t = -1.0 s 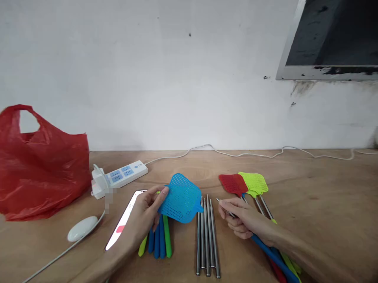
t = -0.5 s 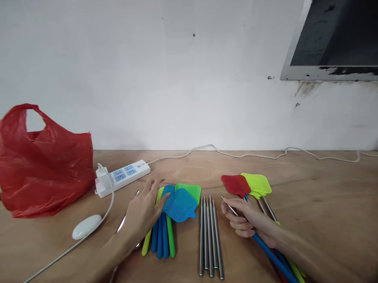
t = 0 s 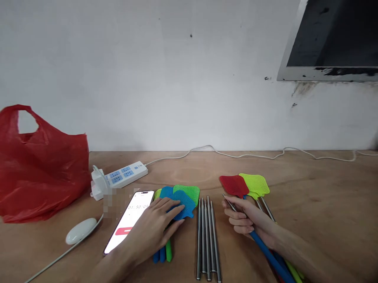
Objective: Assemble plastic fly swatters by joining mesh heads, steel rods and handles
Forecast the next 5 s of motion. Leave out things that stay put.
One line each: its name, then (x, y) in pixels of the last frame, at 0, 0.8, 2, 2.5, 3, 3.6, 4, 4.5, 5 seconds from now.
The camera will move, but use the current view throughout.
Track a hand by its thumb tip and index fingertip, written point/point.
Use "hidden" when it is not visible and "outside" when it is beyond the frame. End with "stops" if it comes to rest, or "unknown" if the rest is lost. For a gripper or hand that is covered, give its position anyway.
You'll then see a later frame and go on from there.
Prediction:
steel rod: (234, 208) (247, 203) (216, 206) (221, 207) (235, 189) (229, 204) (228, 208) (228, 210) (229, 212)
blue plastic handle: (269, 255) (270, 248) (189, 219) (193, 227) (185, 225) (174, 211) (173, 209) (175, 217) (174, 227)
left hand: (181, 218)/(186, 209) (168, 207)/(179, 205) (182, 226)/(187, 226) (188, 235)/(190, 236) (187, 222)/(180, 246) (178, 204)/(178, 205) (177, 202)/(177, 203) (180, 210)/(177, 187) (180, 213)/(178, 206)
right hand: (225, 196)/(226, 207) (236, 183)/(233, 193) (228, 195)/(225, 209) (223, 203)/(219, 206) (246, 181)/(245, 185) (238, 185)/(235, 190) (235, 186)/(233, 193) stops

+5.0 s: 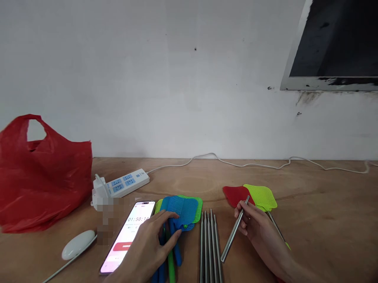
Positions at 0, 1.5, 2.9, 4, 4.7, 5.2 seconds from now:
steel rod: (234, 230) (229, 255) (229, 257) stops
blue plastic handle: (175, 244) hidden (173, 231) stops
red mesh swatter head: (237, 196) (237, 196) (237, 196) (226, 194) (236, 189) (248, 190)
steel rod: hidden hidden hidden (240, 215) (231, 220) (222, 223)
red plastic handle: (275, 275) (275, 275) (275, 275) outside (222, 275) (199, 255)
left hand: (182, 228)/(180, 220) (196, 276)/(216, 267) outside/(214, 251) (192, 264)/(204, 260) (191, 258)/(199, 259) (194, 263)/(197, 269)
right hand: (240, 200)/(238, 209) (223, 228)/(223, 235) (224, 235)/(227, 237) (238, 215)/(231, 206) (233, 205)/(232, 205) (233, 212)/(230, 208)

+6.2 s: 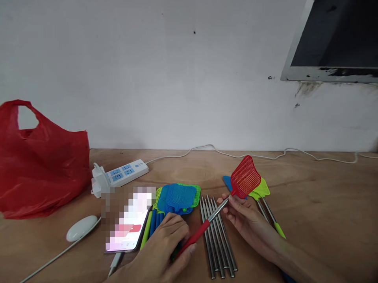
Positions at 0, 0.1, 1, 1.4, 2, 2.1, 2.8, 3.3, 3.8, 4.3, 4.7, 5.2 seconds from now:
red mesh swatter head: (245, 176) (246, 178) (251, 182) (255, 179) (255, 192) (254, 192) (259, 187) (258, 177) (255, 182) (216, 180) (193, 222) (194, 216)
steel rod: (219, 209) (219, 210) (218, 213) (217, 211) (216, 219) (217, 218) (220, 215) (219, 213) (218, 219) (267, 242) (262, 265) (240, 237)
red plastic handle: (194, 237) (196, 236) (203, 229) hidden hidden hidden (207, 227) (183, 225) (167, 226) (171, 241) stops
left hand: (193, 244)/(186, 254) (193, 244)/(188, 257) (207, 232)/(197, 249) (207, 225)/(199, 250) (210, 228)/(197, 248) (207, 231)/(195, 250) (208, 228)/(204, 247) (193, 209)/(185, 218) (174, 206)/(172, 205) (172, 203)/(169, 203) (175, 212)/(190, 201) (181, 210)/(176, 224)
right hand: (230, 197)/(223, 196) (231, 198)/(227, 195) (229, 202)/(227, 204) (234, 194)/(234, 196) (229, 207)/(226, 210) (236, 199)/(230, 203) (228, 201)/(223, 207) (236, 189)/(233, 196) (233, 191)/(230, 199) (232, 194)/(241, 214) (223, 237)/(236, 264) (220, 236)/(238, 263)

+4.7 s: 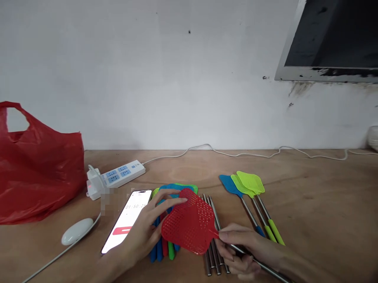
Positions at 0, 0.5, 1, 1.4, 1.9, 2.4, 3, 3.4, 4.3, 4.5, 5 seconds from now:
red mesh swatter head: (189, 222) (190, 216) (173, 199) (187, 220) (192, 227) (195, 204) (180, 196) stops
steel rod: (255, 260) (234, 235) (221, 219) (256, 243) (252, 239) (249, 232) (255, 231) (256, 231) (206, 219) (202, 214) (200, 225)
left hand: (171, 212)/(186, 201) (177, 210)/(173, 224) (168, 193)/(169, 200) (178, 202)/(180, 214) (182, 206)/(181, 211) (185, 217)/(187, 210) (174, 205)/(174, 196) (170, 205)/(174, 202) (184, 233)/(177, 243) (180, 227)/(176, 238) (181, 230)/(174, 240)
right hand: (218, 235)/(230, 260) (215, 234)/(233, 259) (218, 223)/(228, 239) (222, 208)/(208, 213) (222, 208)/(207, 218) (224, 204)/(212, 204) (233, 196)/(226, 193) (240, 190)/(232, 204) (225, 208)/(216, 207) (225, 205)/(218, 205) (219, 221)/(217, 220)

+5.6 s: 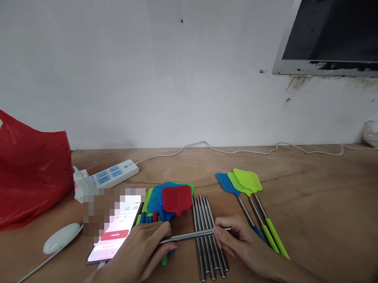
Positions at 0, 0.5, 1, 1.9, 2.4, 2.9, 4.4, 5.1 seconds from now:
steel rod: (194, 234) (194, 227) (191, 227) (195, 233) (193, 246) (192, 238) (200, 222) (231, 230)
left hand: (175, 241)/(165, 251) (177, 233)/(165, 254) (177, 238)/(173, 249) (170, 244)/(163, 260) (165, 258)/(159, 271) unknown
right hand: (211, 227)/(223, 252) (215, 217)/(224, 240) (210, 220)/(217, 245) (222, 231)/(228, 244) (221, 236)/(236, 250) (224, 230)/(241, 245) (224, 195)/(221, 214) (217, 193)/(218, 197)

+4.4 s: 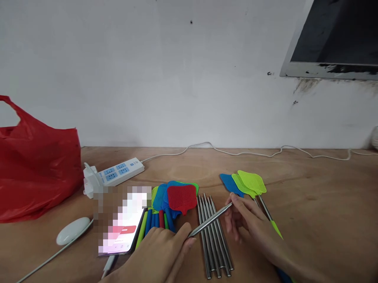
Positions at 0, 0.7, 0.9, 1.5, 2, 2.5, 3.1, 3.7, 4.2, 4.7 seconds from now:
steel rod: (209, 221) (239, 230) (235, 228) (223, 232) stops
blue fly swatter: (231, 184) (231, 184) (231, 184) (244, 204) (243, 205) (246, 207) (229, 206) (217, 217) (217, 217) (218, 214)
left hand: (191, 239)/(187, 249) (189, 232)/(188, 247) (187, 232)/(186, 246) (184, 231)/(183, 243) (185, 237)/(184, 251) (185, 239)/(183, 253) (184, 236)/(181, 254) (188, 245)/(185, 251) stops
right hand: (230, 195)/(226, 215) (222, 194)/(223, 198) (221, 199)/(220, 189) (241, 199)/(241, 195) (242, 203)/(235, 194) (236, 188)/(238, 189) (235, 190)/(234, 191) (230, 201)/(229, 205) (234, 196)/(233, 197) (235, 197)/(235, 198)

